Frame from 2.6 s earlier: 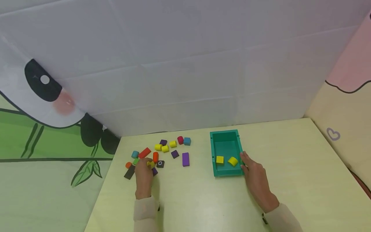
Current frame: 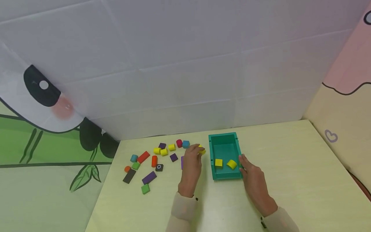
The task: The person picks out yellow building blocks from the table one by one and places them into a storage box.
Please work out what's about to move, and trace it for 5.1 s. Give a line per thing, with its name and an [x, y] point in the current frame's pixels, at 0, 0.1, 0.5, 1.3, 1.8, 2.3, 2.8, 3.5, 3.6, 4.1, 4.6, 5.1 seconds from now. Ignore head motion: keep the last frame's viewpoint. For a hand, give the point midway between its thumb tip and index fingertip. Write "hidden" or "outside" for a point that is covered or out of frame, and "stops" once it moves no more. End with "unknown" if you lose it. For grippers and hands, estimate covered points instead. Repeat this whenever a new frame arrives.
yellow cylinder block: [202, 150] [205, 150] [215, 150] [223, 151] [230, 154] [233, 155] hidden hidden hidden [235, 156] [233, 157] [232, 156]
left hand: [198, 152] [201, 152] [210, 153] [218, 153] [223, 153] [227, 154] [229, 155] [229, 155] [228, 156] [228, 157] [226, 156] [217, 153]

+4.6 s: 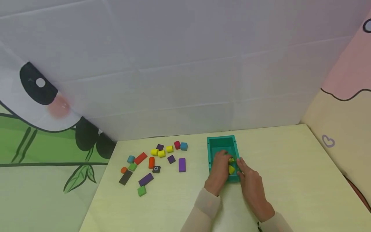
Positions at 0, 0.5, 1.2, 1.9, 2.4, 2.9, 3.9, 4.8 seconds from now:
left hand: [224, 159] [215, 155] [192, 152] [165, 154] [163, 153] [163, 153] [160, 156] [163, 156]

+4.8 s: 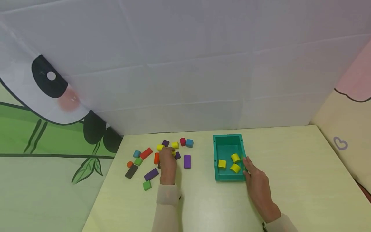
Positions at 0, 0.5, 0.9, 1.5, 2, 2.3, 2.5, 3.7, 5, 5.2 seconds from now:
yellow cylinder block: [173, 153] [182, 151] [190, 150] [202, 148] [211, 146] [216, 147] [219, 147] [230, 153] hidden hidden
left hand: [168, 152] [178, 151] [185, 150] [198, 148] [207, 147] [212, 148] [214, 148] [223, 153] [226, 157] [226, 158]

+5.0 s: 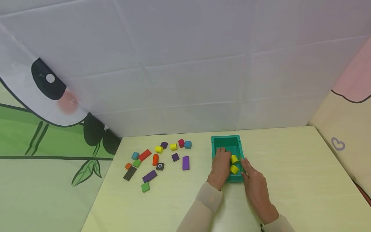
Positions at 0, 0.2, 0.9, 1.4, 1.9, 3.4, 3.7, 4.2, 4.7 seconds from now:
left hand: [223, 159] [223, 159] [224, 161] [225, 161] [225, 161] [198, 144] [191, 145] [180, 146] [172, 145]

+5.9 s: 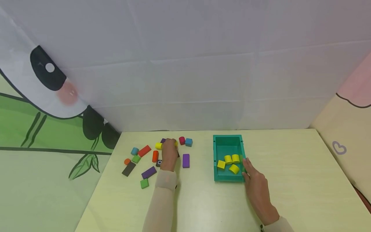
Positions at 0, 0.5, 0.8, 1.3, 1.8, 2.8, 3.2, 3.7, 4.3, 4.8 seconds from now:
yellow cylinder block: [176, 144] [177, 144] [177, 146] [183, 144] [194, 144] [214, 143] [222, 144] hidden hidden hidden
left hand: [171, 143] [171, 144] [172, 145] [178, 144] [188, 144] [209, 144] [216, 145] [220, 149] [221, 152] [222, 154]

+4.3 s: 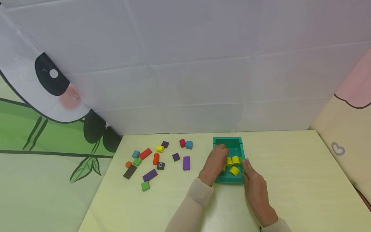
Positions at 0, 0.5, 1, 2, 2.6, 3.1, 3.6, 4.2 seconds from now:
left hand: [221, 154] [222, 156] [222, 157] [223, 158] [224, 159] [223, 157] [202, 144] [174, 146]

